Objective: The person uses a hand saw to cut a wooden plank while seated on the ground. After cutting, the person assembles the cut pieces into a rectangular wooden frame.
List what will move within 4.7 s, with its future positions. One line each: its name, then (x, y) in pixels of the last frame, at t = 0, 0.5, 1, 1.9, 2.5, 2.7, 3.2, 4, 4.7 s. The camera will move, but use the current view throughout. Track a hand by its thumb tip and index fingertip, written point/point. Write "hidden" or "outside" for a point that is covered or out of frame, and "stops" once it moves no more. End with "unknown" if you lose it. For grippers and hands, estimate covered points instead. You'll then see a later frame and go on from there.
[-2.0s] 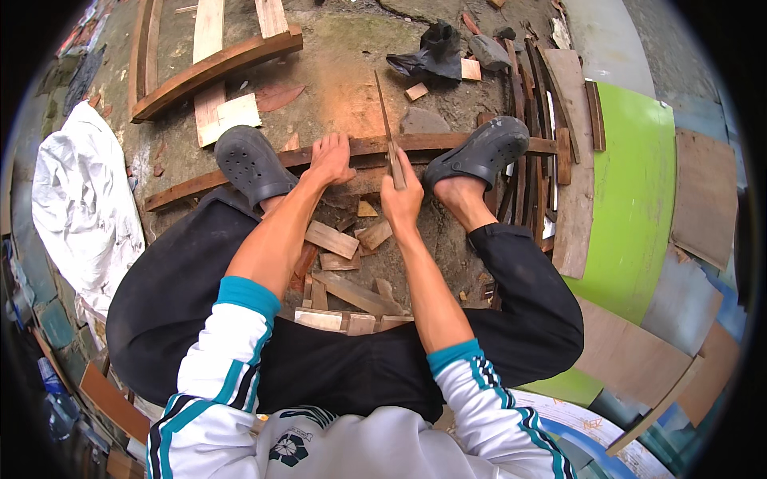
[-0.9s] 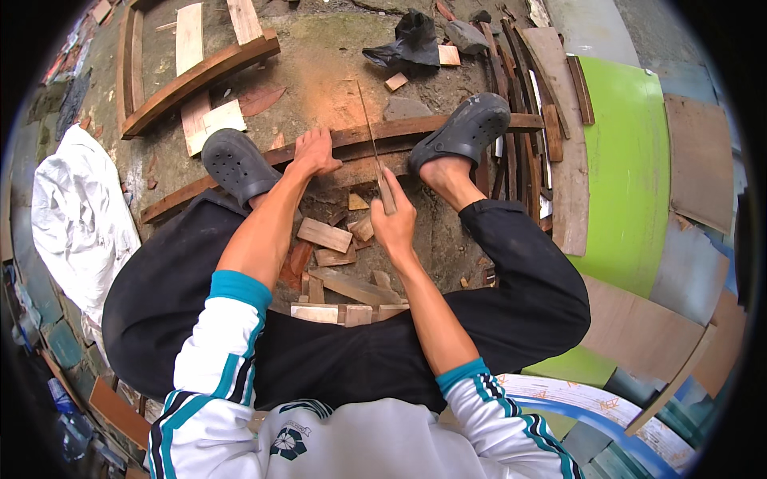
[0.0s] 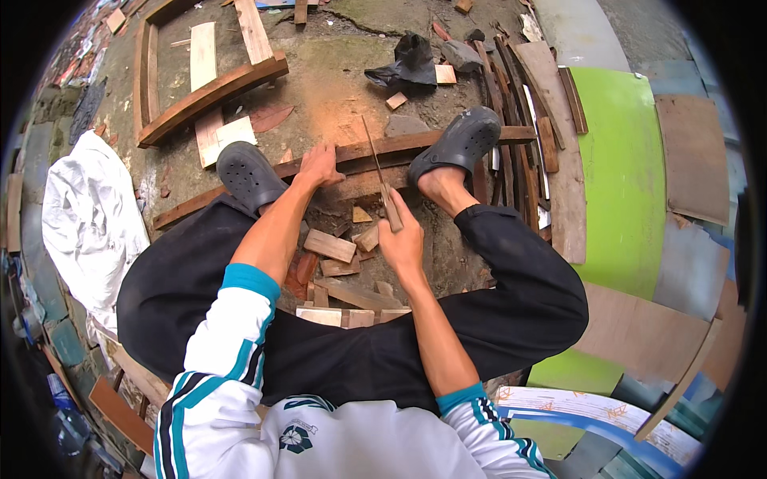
hand saw with wooden handle: (381, 180) (377, 150) (382, 153) (389, 210) (388, 206) (379, 147) (377, 148) (397, 210) (376, 142)
right hand: (387, 220)/(394, 189) (381, 187)/(389, 160) (379, 184)/(389, 156) (394, 266)/(405, 228) (388, 252)/(397, 217) (374, 170)/(386, 144) (371, 169)/(385, 142) (402, 262)/(410, 223) (379, 176)/(388, 150)

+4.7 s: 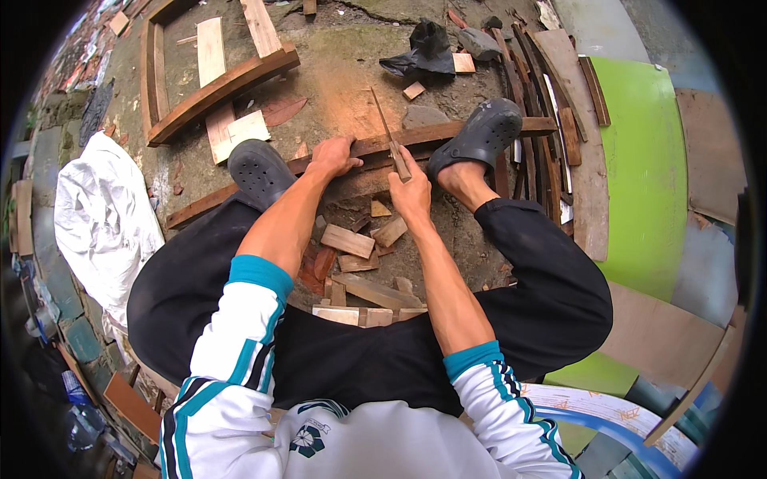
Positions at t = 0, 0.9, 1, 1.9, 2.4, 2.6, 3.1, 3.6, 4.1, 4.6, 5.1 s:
hand saw with wooden handle: (391, 138) (407, 176) (452, 198) (468, 223) (450, 216) (451, 214) (451, 208) (450, 202) (446, 199) (439, 205) (447, 207)
long dark brown wooden plank: (354, 148) (356, 148) (356, 144) (364, 152) (352, 154) (354, 153) (353, 144) (337, 136) (336, 137) (330, 159) (317, 164)
left hand: (360, 164)/(351, 144) (358, 163)/(351, 144) (362, 159)/(348, 136) (354, 151)/(346, 140) (360, 159)/(334, 149) (362, 151)/(334, 149) (356, 135)/(328, 149) (347, 146)/(322, 128) (345, 157)/(321, 130) (342, 172)/(326, 146) (343, 167)/(325, 140)
right hand: (395, 173)/(404, 146) (414, 219)/(423, 184) (459, 258)/(467, 221) (472, 284)/(486, 249) (459, 277)/(469, 243) (460, 276)/(470, 242) (459, 276)/(470, 243) (458, 274)/(470, 241) (456, 274)/(470, 239) (450, 279)/(462, 244) (455, 273)/(468, 240)

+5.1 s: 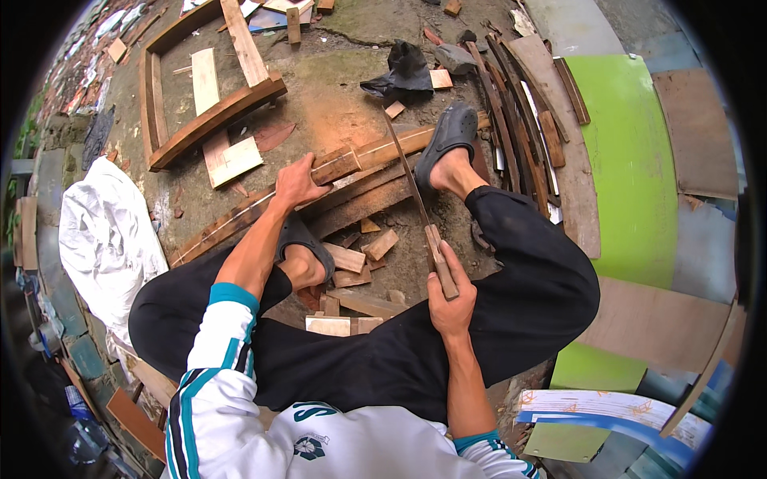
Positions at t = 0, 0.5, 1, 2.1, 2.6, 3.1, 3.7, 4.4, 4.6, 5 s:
hand saw with wooden handle: (423, 210) (415, 207) (410, 241) (354, 209) (432, 175) (489, 145) (461, 195) (438, 170) stops
long dark brown wooden plank: (306, 182) (281, 189) (248, 199) (252, 177) (245, 176) (279, 178) (290, 220) (293, 215) (296, 208) (300, 202)
left hand: (330, 184)/(313, 159) (325, 185)/(305, 160) (297, 170)/(290, 159) (269, 130)/(267, 148) (247, 136)/(258, 149) (321, 170)/(308, 133) (363, 250)/(368, 204) (360, 235)/(367, 191) (362, 225)/(365, 182) (372, 216)/(360, 163)
right hand: (436, 271)/(446, 239) (431, 272)/(440, 238) (417, 280)/(429, 242) (372, 295)/(384, 248) (442, 213)/(452, 182) (511, 173)/(517, 155) (456, 227)/(463, 203) (418, 211)/(426, 192) (375, 231)/(404, 183) (393, 195)/(406, 165)

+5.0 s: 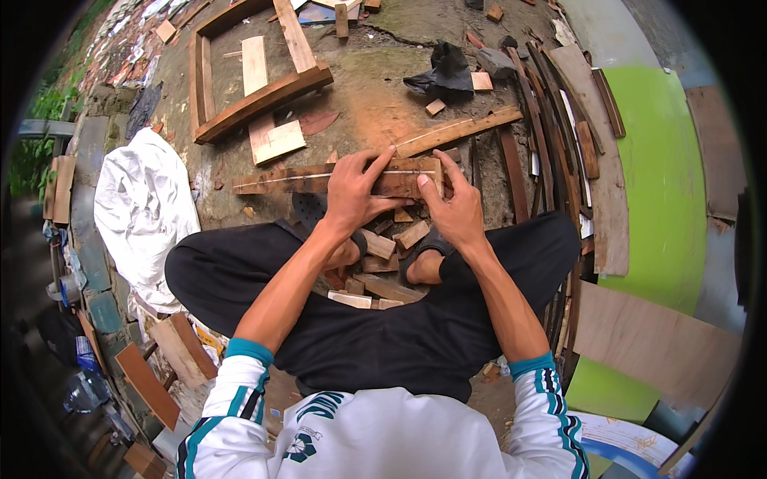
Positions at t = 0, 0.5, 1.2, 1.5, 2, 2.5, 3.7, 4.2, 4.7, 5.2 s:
long dark brown wooden plank: (336, 180) (335, 184) (341, 199) (337, 199) (338, 202) (287, 172) (334, 110) (425, 105) (480, 120) (498, 139)
left hand: (402, 200)/(395, 148) (397, 215)/(380, 152) (422, 238)/(416, 189) (329, 175)/(292, 181) (285, 176)/(302, 179) (283, 156)/(280, 165) (431, 180)/(388, 143) (456, 189)/(417, 149) (473, 190)/(432, 155) (470, 195)/(434, 166)
right hand: (423, 179)/(437, 155) (423, 190)/(423, 165) (420, 211)/(435, 194) (432, 196)/(437, 195) (477, 208)/(476, 202) (463, 208)/(462, 203) (289, 112)/outside (473, 111)/outside (610, 134)/(604, 41) (614, 145)/(575, 65)

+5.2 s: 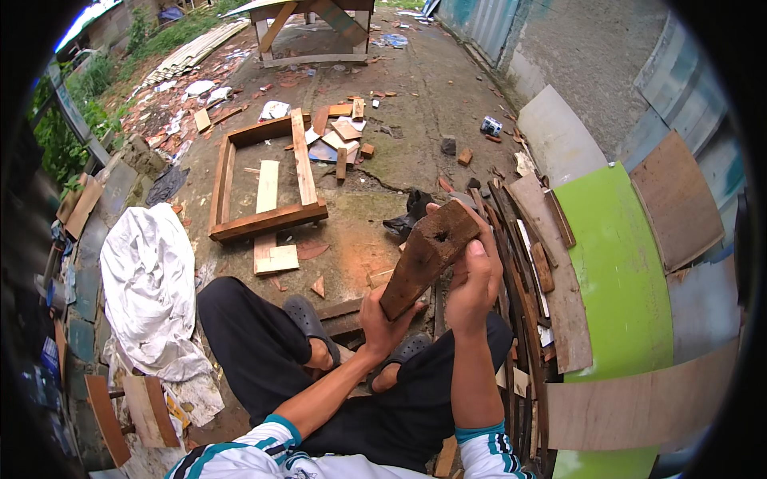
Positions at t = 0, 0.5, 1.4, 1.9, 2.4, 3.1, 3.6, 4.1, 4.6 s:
long dark brown wooden plank: (427, 260) (451, 268) (443, 252) (440, 260) (365, 176) (280, 241) (306, 263) (316, 284) (307, 286)
left hand: (418, 307)/(391, 285) (429, 320)/(409, 285) (430, 300)/(406, 261) (413, 294)/(412, 264) (361, 174)/(372, 187) (182, 222)/(208, 195) (221, 226)/(239, 222) (246, 262)/(249, 281) (245, 265)/(237, 298)
right hand: (475, 243)/(456, 204) (503, 239)/(465, 213) (436, 234)/(463, 215) (475, 220)/(484, 190) (440, 233)/(438, 229) (400, 296)/(419, 265) (387, 304)/(412, 269) (419, 270)/(406, 278) (416, 273)/(408, 283)

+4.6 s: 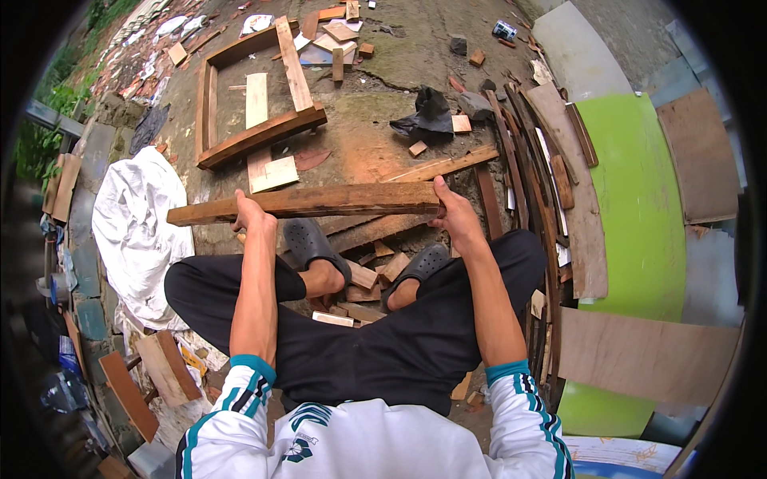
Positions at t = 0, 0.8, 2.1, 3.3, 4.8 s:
long dark brown wooden plank: (309, 201) (296, 213) (244, 209) (251, 136) (355, 130)
left hand: (237, 188)/(234, 226) (230, 203)/(237, 224) (201, 214)/(219, 189) (286, 155)/(262, 154) (283, 145)/(269, 123)
right hand: (438, 179)/(426, 191) (426, 214)/(428, 212) (368, 227)/(390, 201) (315, 198)/(330, 210) (360, 177)/(387, 181)

